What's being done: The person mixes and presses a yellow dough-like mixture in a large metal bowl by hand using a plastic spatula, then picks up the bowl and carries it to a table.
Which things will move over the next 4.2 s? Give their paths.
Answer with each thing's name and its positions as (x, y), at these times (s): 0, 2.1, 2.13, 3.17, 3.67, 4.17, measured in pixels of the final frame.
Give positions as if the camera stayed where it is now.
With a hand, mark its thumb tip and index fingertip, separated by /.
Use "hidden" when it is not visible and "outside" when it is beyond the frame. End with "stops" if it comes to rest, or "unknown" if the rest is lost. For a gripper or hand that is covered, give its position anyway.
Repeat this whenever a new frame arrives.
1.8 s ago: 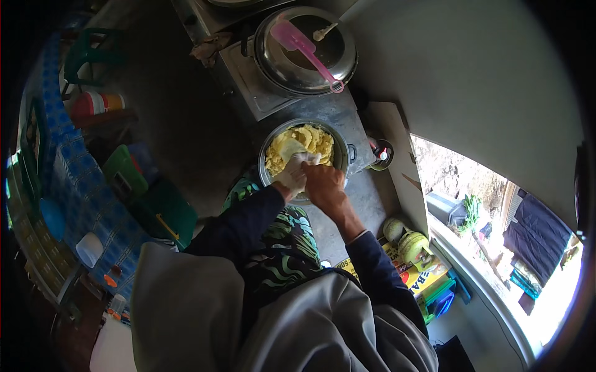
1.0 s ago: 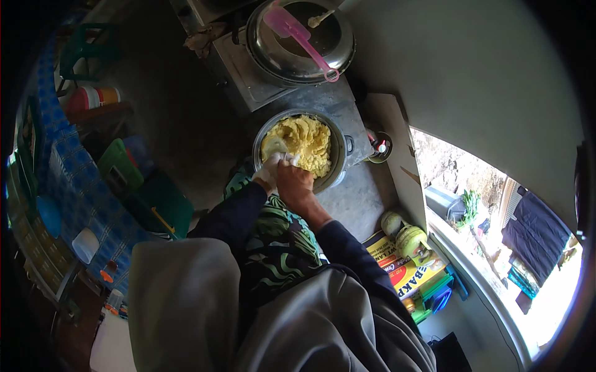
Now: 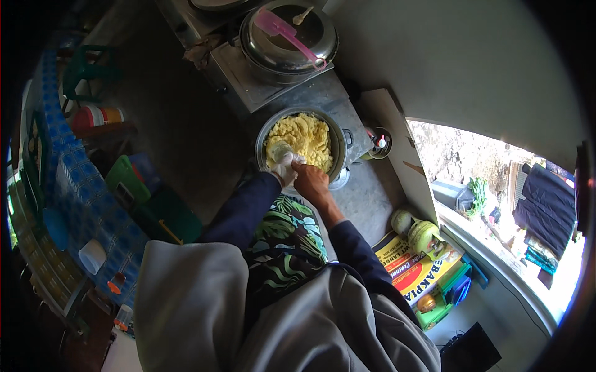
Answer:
translucent plastic spatula: (281, 153) (301, 159) (299, 159) (293, 148) (319, 167) (320, 172)
left hand: (297, 152)/(303, 156) (316, 181)/(319, 181) (312, 176)/(315, 178) (309, 159)/(315, 161) (328, 170)/(333, 175) (335, 184)/(336, 188)
right hand: (299, 174)/(297, 167) (305, 179)/(306, 177) (302, 178)/(303, 175) (302, 172)/(303, 166) (325, 194)/(324, 183) (331, 205)/(332, 190)

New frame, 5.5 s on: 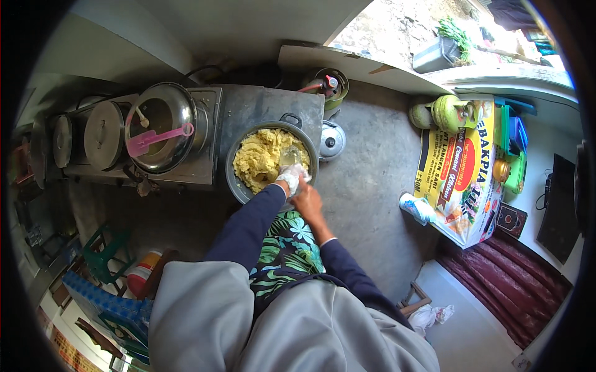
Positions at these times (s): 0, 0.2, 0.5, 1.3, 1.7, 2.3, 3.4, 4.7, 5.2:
translucent plastic spatula: (290, 159) (293, 155) (285, 152) (271, 148) (272, 143) (263, 143) (267, 145) (256, 155) (261, 166)
left hand: (304, 171)/(304, 175) (308, 157)/(314, 163) (303, 158)/(307, 167) (293, 149)/(298, 156) (288, 147)/(294, 153) (275, 143)/(284, 148) (279, 145)/(284, 149) (280, 149)/(287, 153) (279, 165)/(288, 166)
right hand: (296, 196)/(300, 176) (309, 183)/(305, 168) (297, 181)/(298, 166) (293, 175)/(292, 162) (284, 166)/(284, 157) (277, 167)/(277, 160) (273, 161)/(275, 157) (274, 167)/(271, 161) (278, 185)/(276, 176)

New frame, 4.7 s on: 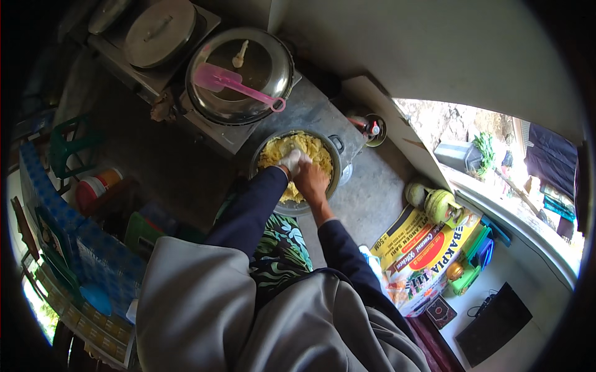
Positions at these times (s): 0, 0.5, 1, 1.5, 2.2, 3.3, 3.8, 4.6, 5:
translucent plastic spatula: (290, 151) (287, 163) (286, 167) (286, 175) (307, 180) (296, 192) (282, 180) (307, 198) (298, 183)
left hand: (311, 158)/(314, 166) (297, 169)/(306, 176) (297, 168)/(308, 172) (303, 180)/(313, 185) (320, 187)/(327, 194) (300, 202)/(301, 209) (285, 202)/(283, 203) (307, 207)/(308, 215) (292, 195)/(291, 198)
right hand: (304, 174)/(303, 166) (298, 191)/(298, 182) (295, 192)/(294, 179) (307, 212)/(299, 192) (318, 210)/(319, 199) (292, 228)/(302, 209) (279, 219)/(290, 205) (299, 227)/(304, 219) (282, 211)/(294, 204)

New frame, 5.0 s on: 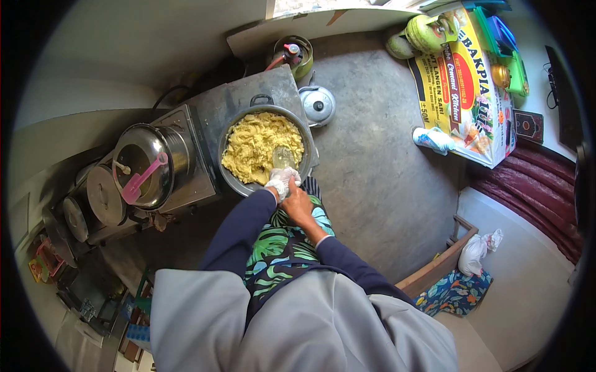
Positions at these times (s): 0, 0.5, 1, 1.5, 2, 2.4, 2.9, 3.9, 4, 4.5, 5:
translucent plastic spatula: (283, 160) (294, 150) (302, 134) (294, 138) (290, 136) (277, 120) (280, 130) (261, 121) (263, 123) (301, 140) (290, 144)
left hand: (294, 170)/(296, 173) (308, 157)/(310, 160) (304, 137)/(313, 144) (311, 146)/(312, 151) (307, 144)/(309, 148) (292, 120)/(295, 124) (299, 132)/(306, 134) (270, 120)/(277, 124) (276, 122)/(281, 126) (319, 147)/(321, 149) (307, 160)/(304, 160)
right hand: (287, 193)/(292, 178) (302, 183)/(305, 163) (310, 160)/(307, 149) (309, 169)/(305, 147) (303, 166)/(302, 149) (296, 139)/(290, 129) (308, 155)/(300, 141) (274, 137)/(276, 134) (276, 139)/(276, 135) (315, 172)/(313, 153) (301, 188)/(304, 163)

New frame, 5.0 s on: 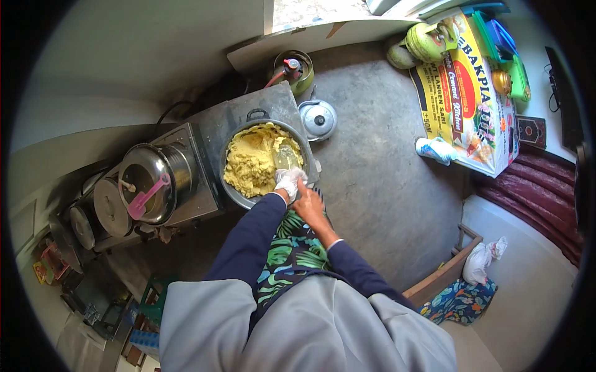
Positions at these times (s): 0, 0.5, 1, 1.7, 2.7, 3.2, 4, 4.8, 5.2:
translucent plastic spatula: (286, 160) (292, 150) (262, 147) (262, 144) (250, 142) (230, 156) (291, 152) (277, 139) (285, 150)
left hand: (304, 175)/(300, 175) (309, 159)/(301, 160) (289, 141)/(291, 143) (284, 147)/(286, 150) (278, 136)/(276, 140) (254, 140)/(256, 145) (319, 168)/(316, 173) (294, 139)/(294, 145) (305, 156)/(306, 161)
right hand: (297, 204)/(300, 179) (307, 187)/(304, 163) (300, 162)/(285, 150) (286, 164)/(278, 151) (290, 160)/(270, 143) (270, 160)/(249, 154) (307, 179)/(305, 164) (291, 156)/(292, 152) (306, 185)/(299, 164)

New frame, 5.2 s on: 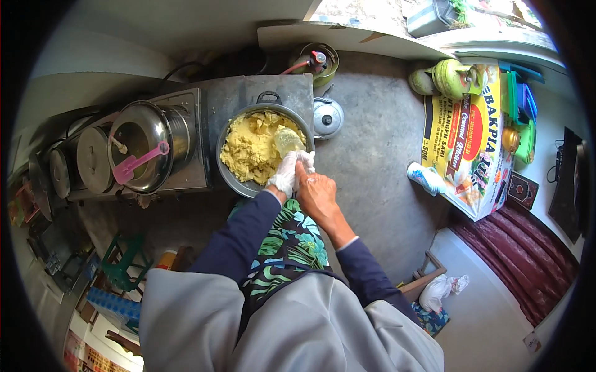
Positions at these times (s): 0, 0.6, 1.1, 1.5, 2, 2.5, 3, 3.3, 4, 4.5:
translucent plastic spatula: (290, 144) (291, 150) (291, 159) (281, 157) (277, 157) (280, 148) (268, 156) (279, 180) (267, 181) (271, 175)
left hand: (307, 156)/(307, 161) (310, 169)/(309, 169) (305, 173)/(303, 176) (295, 165)/(297, 168) (302, 162)/(305, 164) (296, 157)/(292, 160) (285, 169)/(281, 173) (299, 179)/(301, 183) (282, 185)/(286, 186) (291, 182)/(295, 184)
right hand: (302, 186)/(300, 162) (302, 195)/(306, 172) (294, 201)/(299, 179) (286, 185)/(286, 173) (299, 191)/(296, 173) (288, 191)/(291, 167) (272, 197)/(278, 175) (298, 210)/(296, 199) (277, 209)/(277, 199) (285, 211)/(285, 193)

